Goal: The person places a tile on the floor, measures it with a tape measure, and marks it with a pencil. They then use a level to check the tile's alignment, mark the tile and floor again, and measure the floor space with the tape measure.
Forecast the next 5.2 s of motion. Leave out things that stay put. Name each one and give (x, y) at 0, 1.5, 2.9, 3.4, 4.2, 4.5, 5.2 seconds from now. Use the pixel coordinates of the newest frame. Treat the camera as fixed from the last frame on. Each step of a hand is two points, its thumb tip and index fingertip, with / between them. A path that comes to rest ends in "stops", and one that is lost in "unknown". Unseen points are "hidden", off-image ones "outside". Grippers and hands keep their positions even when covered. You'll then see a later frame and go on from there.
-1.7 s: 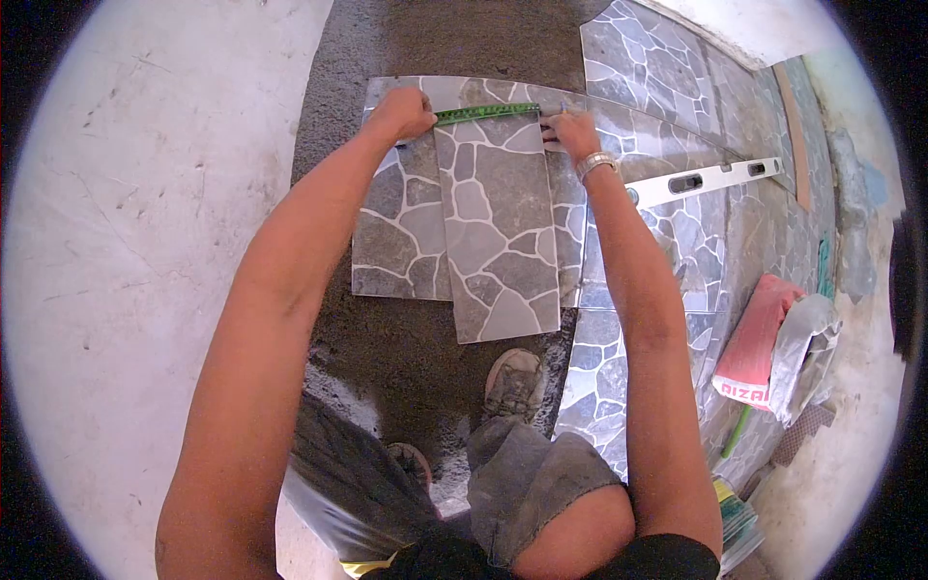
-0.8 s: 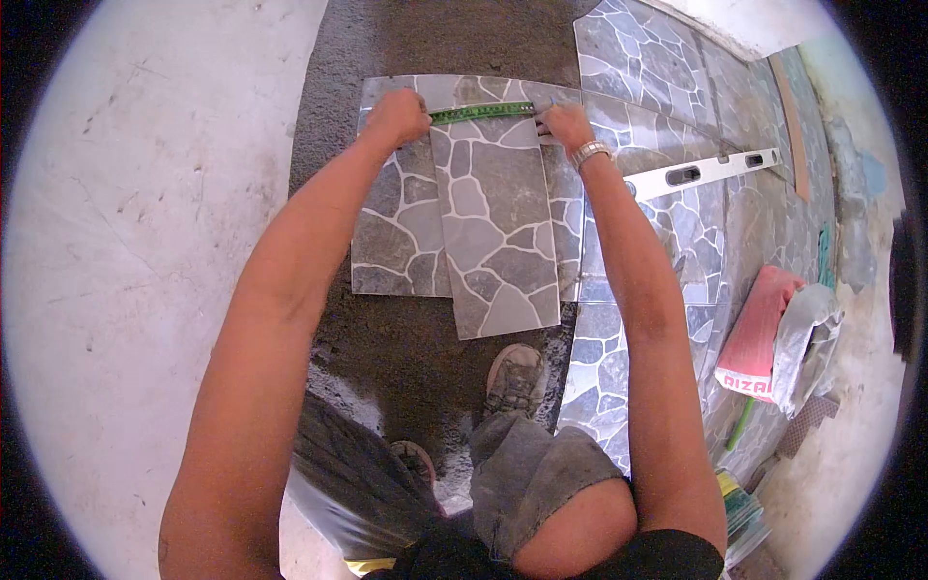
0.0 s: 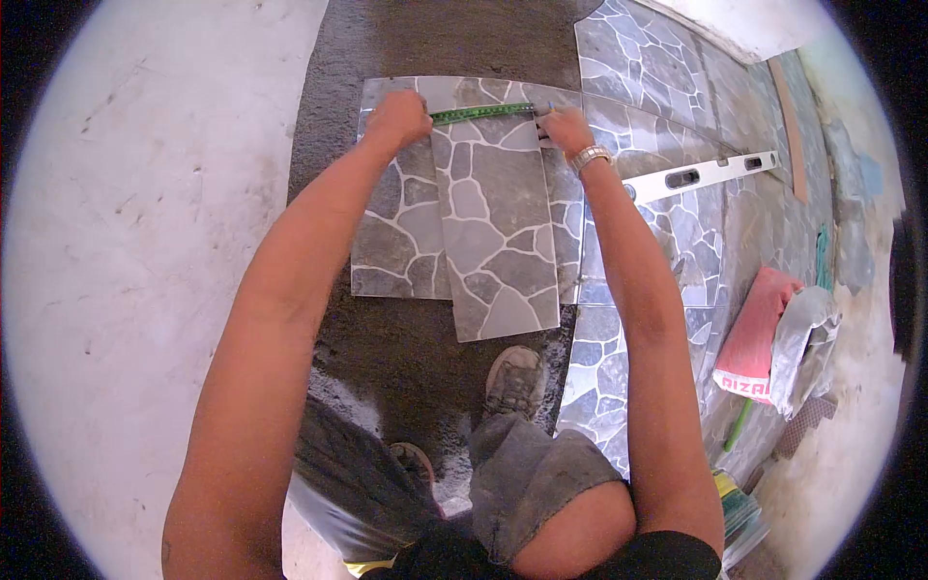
tape measure with green blade: (425, 115) (425, 117) (426, 117) (413, 168) (632, 240) (634, 242) (639, 247)
yellow pencil: hidden (508, 68) (483, 82) (524, 201) (647, 235) (675, 200) hidden
white spirit level: (699, 175) (699, 175) (699, 175) (699, 175) (699, 175) (701, 176) (719, 231)
left hand: (425, 118)/(415, 116) (422, 121)/(417, 116) (422, 122)/(416, 117) (425, 121)/(434, 135) (483, 347)/(477, 297) (480, 348)/(483, 304) (467, 307)/(466, 264)
right hand: (537, 123)/(535, 126) (482, 71)/(485, 82) (460, 92)/(465, 97) (489, 205)/(505, 181) (614, 247)/(637, 230) (632, 176)/(669, 190) (700, 249)/(691, 249)

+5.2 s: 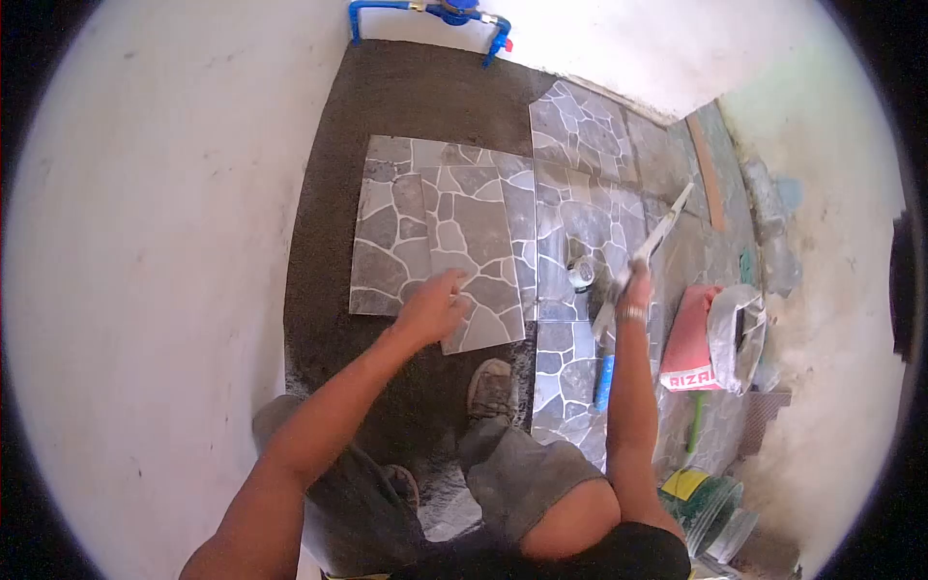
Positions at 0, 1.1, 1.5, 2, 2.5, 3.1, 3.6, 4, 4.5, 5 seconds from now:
yellow pencil: hidden (500, 373) (511, 350) (517, 350) stops
white spirit level: (644, 254) (451, 259) (449, 257) (457, 255) stops
left hand: (464, 305)/(461, 273) (455, 270)/(445, 226) (471, 320)/(451, 286) (442, 252)/(424, 213) (448, 253)/(430, 212) (454, 250)/(432, 205) stops
right hand: (629, 260)/(622, 262) (470, 392)/(492, 369) (491, 353)/(506, 340) (491, 374)/(511, 347) (491, 375)/(511, 347) (498, 375)/(515, 347) stops

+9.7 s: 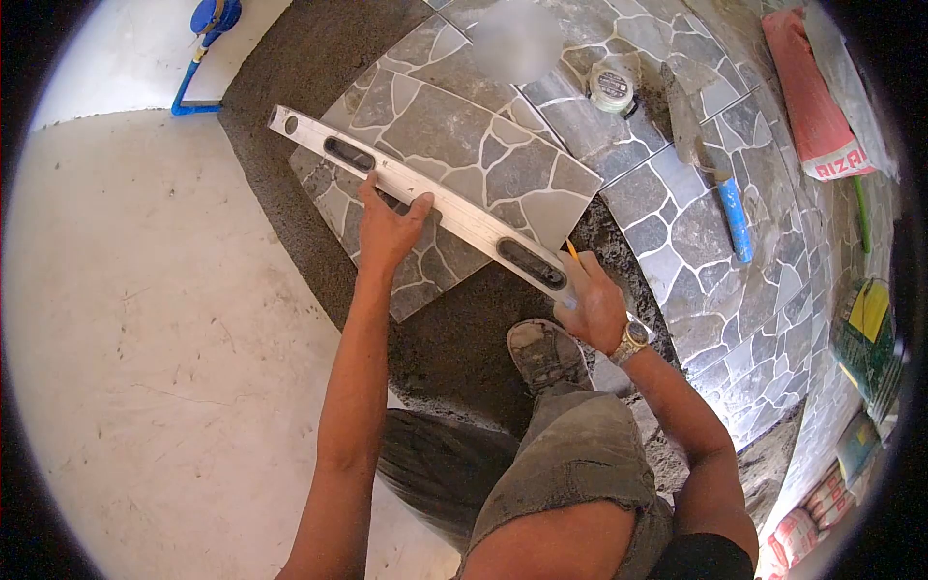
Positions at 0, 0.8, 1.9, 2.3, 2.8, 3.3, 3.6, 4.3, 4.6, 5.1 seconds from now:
yellow pencil: (573, 252) (574, 250) (572, 252) (604, 205) (515, 179) (362, 133) (362, 136) (521, 203) (397, 146) (358, 130)
right hand: (564, 302)/(566, 257) (564, 302)/(567, 257) (563, 300)/(566, 258) (609, 251)/(599, 212) (532, 194)/(525, 174) (377, 144)/(379, 143) (384, 149)/(388, 146) (550, 222)/(532, 203) (415, 157)/(407, 146) (372, 143)/(365, 132)

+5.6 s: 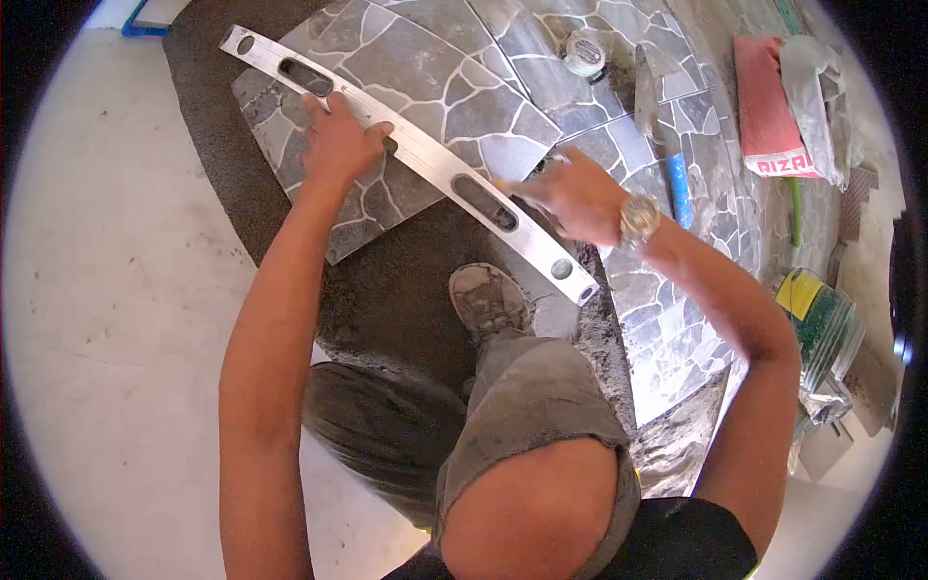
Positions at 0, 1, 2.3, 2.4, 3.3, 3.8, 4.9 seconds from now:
narrow gray stone-pattern tile: (435, 104) (435, 104) (435, 104) (435, 104) (435, 104) (425, 97) (389, 127)
white spirit level: (394, 129) (390, 125) (401, 135) (416, 129) (684, 87) stops
left hand: (383, 126)/(329, 95) (382, 133)/(328, 98) (369, 124)/(328, 96) (345, 119)/(315, 101) (356, 239)/(358, 224) (370, 228)/(372, 216) (380, 247)/(387, 221)

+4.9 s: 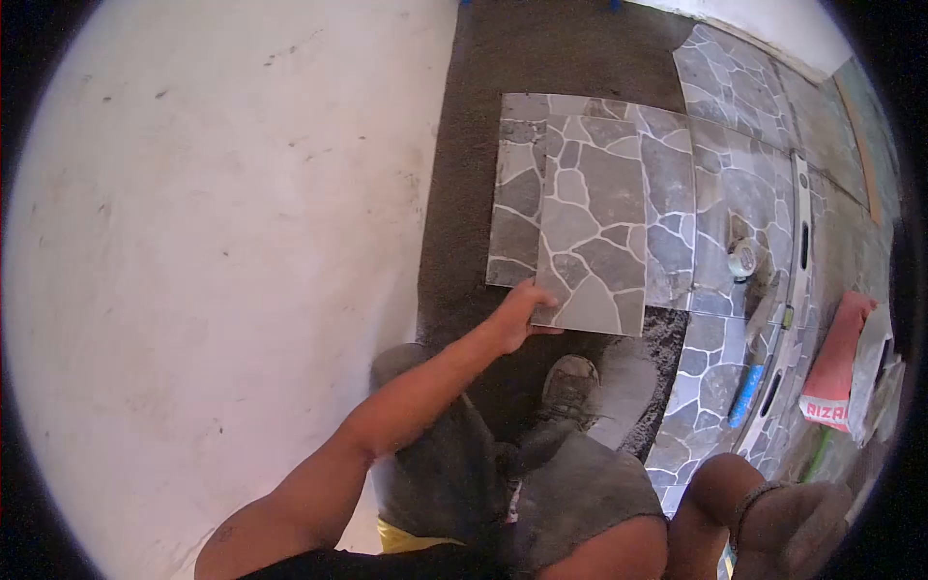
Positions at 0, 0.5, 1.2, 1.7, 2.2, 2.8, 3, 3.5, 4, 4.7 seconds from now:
yellow pencil: hidden hidden (632, 255) (641, 228) (608, 203) (609, 203) (601, 184) (459, 155) stops
right hand: (756, 575)/(744, 572) outside (644, 244)/(638, 235) (628, 222)/(632, 226) (598, 199)/(597, 200) (602, 198)/(598, 200) (593, 176)/(584, 174) (447, 144)/(446, 145) (446, 147)/(442, 148) (443, 148)/(440, 150)

